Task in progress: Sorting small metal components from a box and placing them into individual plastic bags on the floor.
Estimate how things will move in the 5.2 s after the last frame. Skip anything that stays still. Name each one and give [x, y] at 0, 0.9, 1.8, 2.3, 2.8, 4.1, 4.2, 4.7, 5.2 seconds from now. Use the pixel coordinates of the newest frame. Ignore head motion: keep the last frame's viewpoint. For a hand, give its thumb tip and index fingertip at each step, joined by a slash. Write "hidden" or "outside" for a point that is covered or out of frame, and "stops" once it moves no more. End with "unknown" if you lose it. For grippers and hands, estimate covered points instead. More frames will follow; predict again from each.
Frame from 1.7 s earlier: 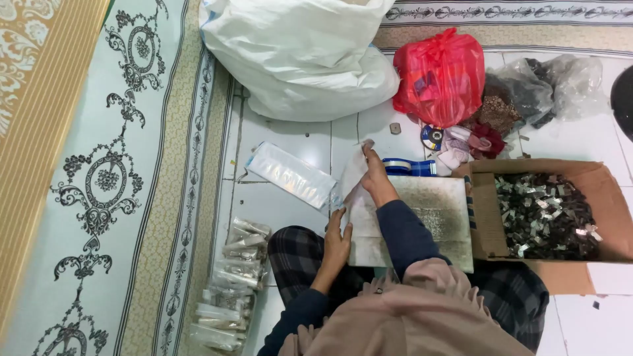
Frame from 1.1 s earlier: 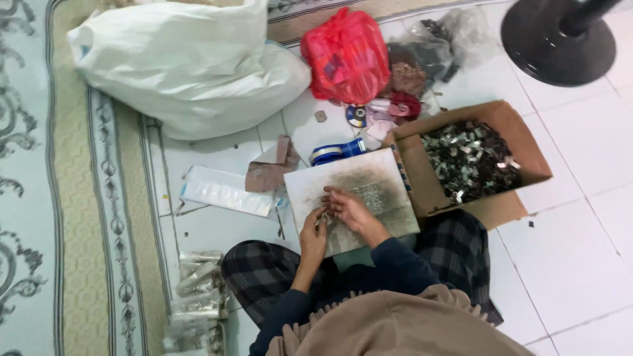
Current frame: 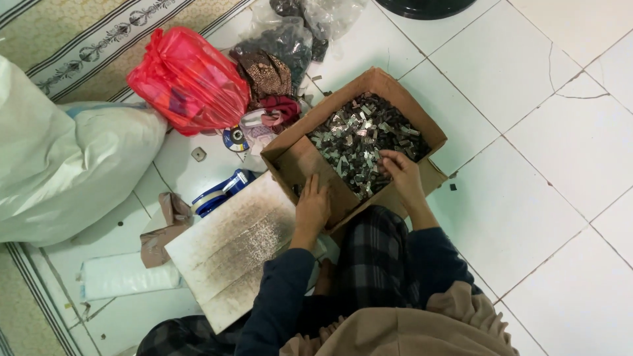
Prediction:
left hand: [328, 192]/[326, 185] [327, 196]/[320, 190] [323, 196]/[320, 191] [323, 195]/[320, 192] [316, 171]/[329, 169] [329, 171]/[336, 170] stops
right hand: [383, 160]/[380, 152] [341, 145]/[338, 135] [353, 133]/[353, 126] [366, 143]/[365, 138] [345, 167]/[343, 162] [352, 162]/[348, 154] [354, 163]/[351, 154] [352, 156]/[356, 152] [344, 161]/[343, 154]

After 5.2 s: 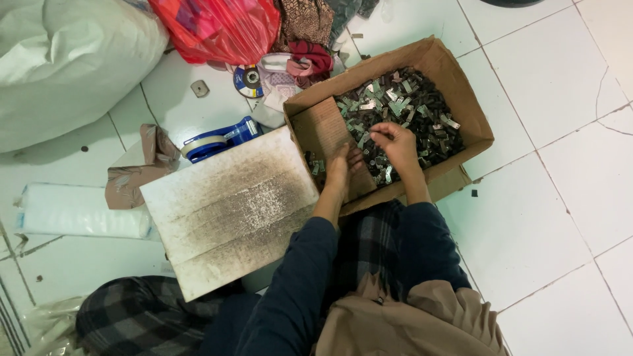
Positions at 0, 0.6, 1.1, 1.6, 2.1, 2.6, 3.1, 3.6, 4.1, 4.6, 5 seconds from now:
handful of small metal plates: [352, 160] [356, 154] [356, 147] [344, 149] [343, 149] [348, 150] [351, 150] [347, 152] [350, 149] stops
left hand: [346, 142]/[351, 144] [362, 150]/[358, 147] [361, 146]/[361, 142] [349, 141]/[354, 141] [344, 140]/[348, 141] [355, 141]/[354, 142] [355, 143]/[358, 140] [346, 138]/[349, 134] [339, 131]/[351, 129] stops
right hand: [371, 138]/[372, 130] [370, 137]/[366, 132] [373, 132]/[371, 127] [391, 122]/[392, 114] [370, 150]/[370, 148] [376, 136]/[375, 131] [378, 134]/[377, 123] [396, 126]/[394, 121] [400, 136]/[399, 138] [385, 134]/[389, 113] [373, 130]/[368, 122]

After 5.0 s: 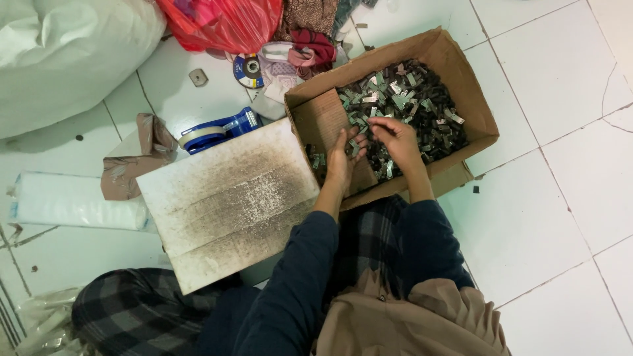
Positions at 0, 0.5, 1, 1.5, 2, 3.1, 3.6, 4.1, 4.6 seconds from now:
handful of small metal plates: [354, 147] [353, 147] [347, 153] [346, 152] [346, 150] [350, 146] [354, 143] [352, 158] [261, 197]
left hand: [341, 128]/[355, 127] [330, 126]/[349, 123] [327, 132]/[344, 134] [326, 132]/[345, 132] [325, 131]/[344, 131] [327, 131]/[347, 130] [331, 128]/[352, 126] [328, 148]/[351, 140] [237, 193]/[233, 177]
right hand: [373, 129]/[368, 121] [370, 132]/[367, 119] [373, 132]/[368, 119] [381, 129]/[378, 124] [382, 126]/[379, 124] [374, 130]/[375, 121] [375, 119]/[375, 119] [365, 156]/[365, 153] [280, 187]/[275, 180]

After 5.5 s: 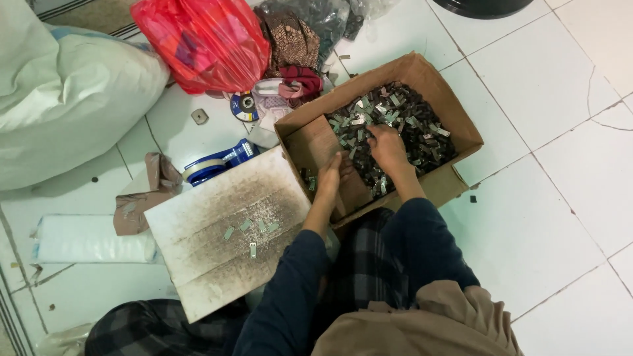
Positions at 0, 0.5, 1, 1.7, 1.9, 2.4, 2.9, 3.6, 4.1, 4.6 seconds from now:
handful of small metal plates: hidden hidden hidden [354, 169] [346, 168] [345, 173] [340, 176] stops
left hand: [339, 151]/[347, 152] [345, 148]/[340, 161] [341, 149]/[344, 153] [352, 175]/[351, 166] [344, 171]/[350, 163] [349, 167]/[348, 163] [337, 158]/[338, 162] [333, 156]/[341, 158] stops
right hand: [368, 139]/[367, 126] [356, 134]/[357, 128] [383, 160]/[381, 155] [364, 159]/[358, 150] [368, 156]/[371, 150] [375, 154]/[373, 153] [373, 163]/[372, 160] [369, 157]/[365, 152] [368, 163]/[368, 160] [366, 154]/[364, 149]

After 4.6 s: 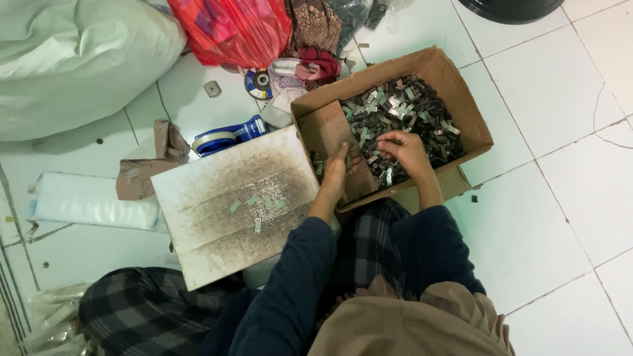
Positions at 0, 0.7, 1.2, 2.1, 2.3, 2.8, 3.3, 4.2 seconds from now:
right hand: [380, 145]/[378, 140] [375, 161]/[371, 155] [376, 152]/[369, 145] [379, 151]/[375, 147] [377, 142]/[378, 139] [380, 143]/[375, 135] [392, 156]/[388, 147] [375, 149]/[372, 141]

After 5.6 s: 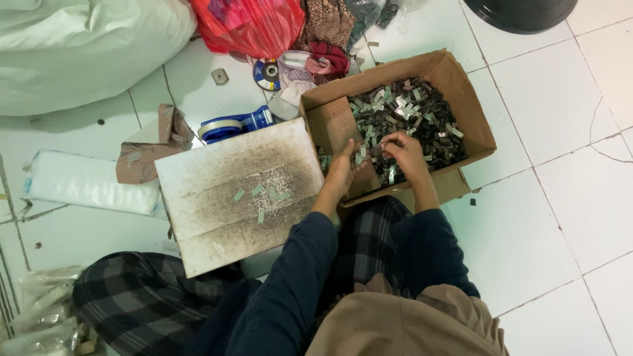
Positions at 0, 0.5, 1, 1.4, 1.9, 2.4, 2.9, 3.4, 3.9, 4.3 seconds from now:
handful of small metal plates: [360, 155] [361, 157] [362, 157] [360, 157] [275, 189] stops
small shiny metal plate: hidden hidden hidden hidden hidden hidden hidden [401, 119] [387, 135] [376, 150]
left hand: [351, 137]/[361, 143] [352, 140]/[362, 143] [351, 142]/[361, 145] [348, 144]/[357, 145] [252, 189]/[254, 179] [369, 144]/[373, 145] [368, 146]/[370, 150] [365, 140]/[370, 145] [362, 136]/[367, 140] [359, 137]/[369, 141]
right hand: [383, 145]/[382, 142] [393, 147]/[395, 129] [384, 154]/[381, 141] [369, 156]/[364, 143] [293, 189]/[283, 177] [371, 143]/[367, 132] [404, 118]/[403, 109] [397, 128]/[401, 124] [388, 142]/[388, 138] [380, 149]/[379, 146]

